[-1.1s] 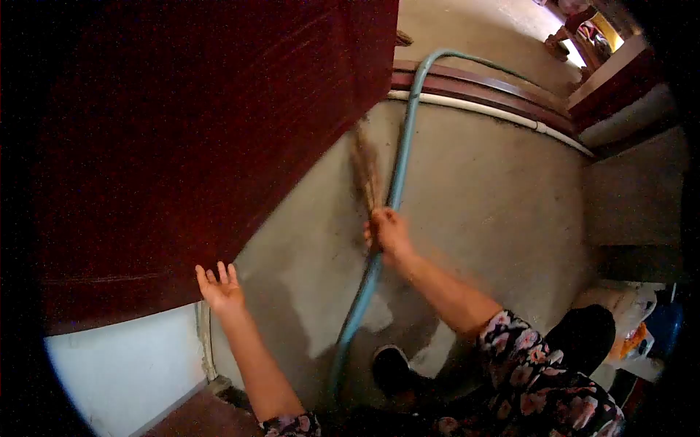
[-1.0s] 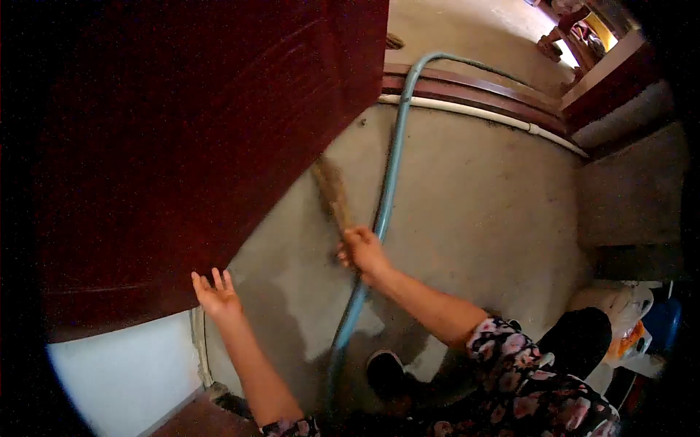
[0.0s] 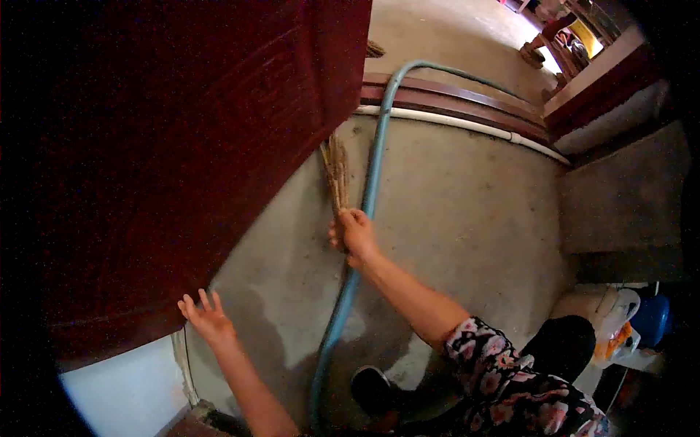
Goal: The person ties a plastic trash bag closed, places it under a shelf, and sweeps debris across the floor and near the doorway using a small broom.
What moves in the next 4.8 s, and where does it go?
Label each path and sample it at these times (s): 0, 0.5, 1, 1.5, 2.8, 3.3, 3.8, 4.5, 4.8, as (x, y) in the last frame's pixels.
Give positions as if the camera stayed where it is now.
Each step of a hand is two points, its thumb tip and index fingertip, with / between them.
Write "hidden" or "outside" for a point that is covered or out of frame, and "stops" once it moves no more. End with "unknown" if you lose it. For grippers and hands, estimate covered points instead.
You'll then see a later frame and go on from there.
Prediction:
small straw hand broom: (338, 184) (329, 182) (328, 188) (369, 215) (369, 258) (306, 240) (327, 297) (404, 212) (376, 166)
blue hose: (372, 186) (372, 186) (372, 186) (372, 186) (307, 216) (302, 215) (343, 224) (360, 161) (342, 152)
left hand: (186, 297)/(180, 299) (189, 297)/(182, 301) (189, 301)/(183, 304) (337, 309)/(319, 294) (270, 291)/(259, 279) (255, 296)/(247, 274) (271, 321)/(259, 309) (305, 258)/(296, 247) (300, 236)/(293, 223)
right hand: (343, 204)/(340, 210) (335, 197)/(333, 203) (327, 212)/(334, 213) (371, 250)/(374, 248) (363, 301)/(369, 293) (312, 271)/(320, 268) (340, 332)/(349, 320) (403, 265)/(413, 253) (380, 216)/(389, 206)

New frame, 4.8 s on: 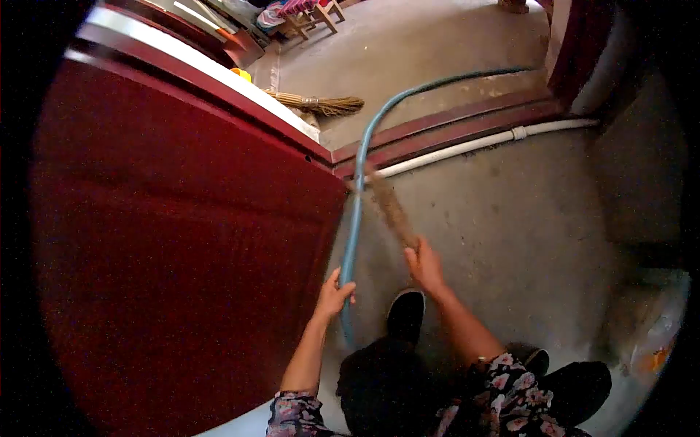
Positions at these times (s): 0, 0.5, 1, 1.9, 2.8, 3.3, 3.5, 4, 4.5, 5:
small straw hand broom: (394, 214) (407, 204) (345, 144) (407, 221) (373, 227) (402, 234) (433, 216) (440, 203) (471, 212) (495, 199)
blue hose: (355, 221) (352, 213) (352, 201) (347, 195) (337, 192) (346, 196) (348, 197) (352, 176) (352, 186) (352, 186)
left hand: (353, 283)/(348, 274) (346, 275)/(344, 266) (350, 267)/(338, 245) (343, 241)/(337, 236) (338, 235)/(332, 226) (345, 236)/(340, 229) (348, 239)/(339, 228) (372, 198)/(355, 170) (401, 191)/(392, 163) (413, 192)/(408, 167)
right hand: (407, 254)/(415, 242) (413, 246)/(423, 231) (388, 155)/(380, 139) (434, 251)/(440, 246) (387, 256)/(386, 259) (407, 273)/(407, 274) (428, 253)/(427, 256) (453, 228)/(450, 233) (472, 245)/(469, 248) (501, 228)/(497, 233)

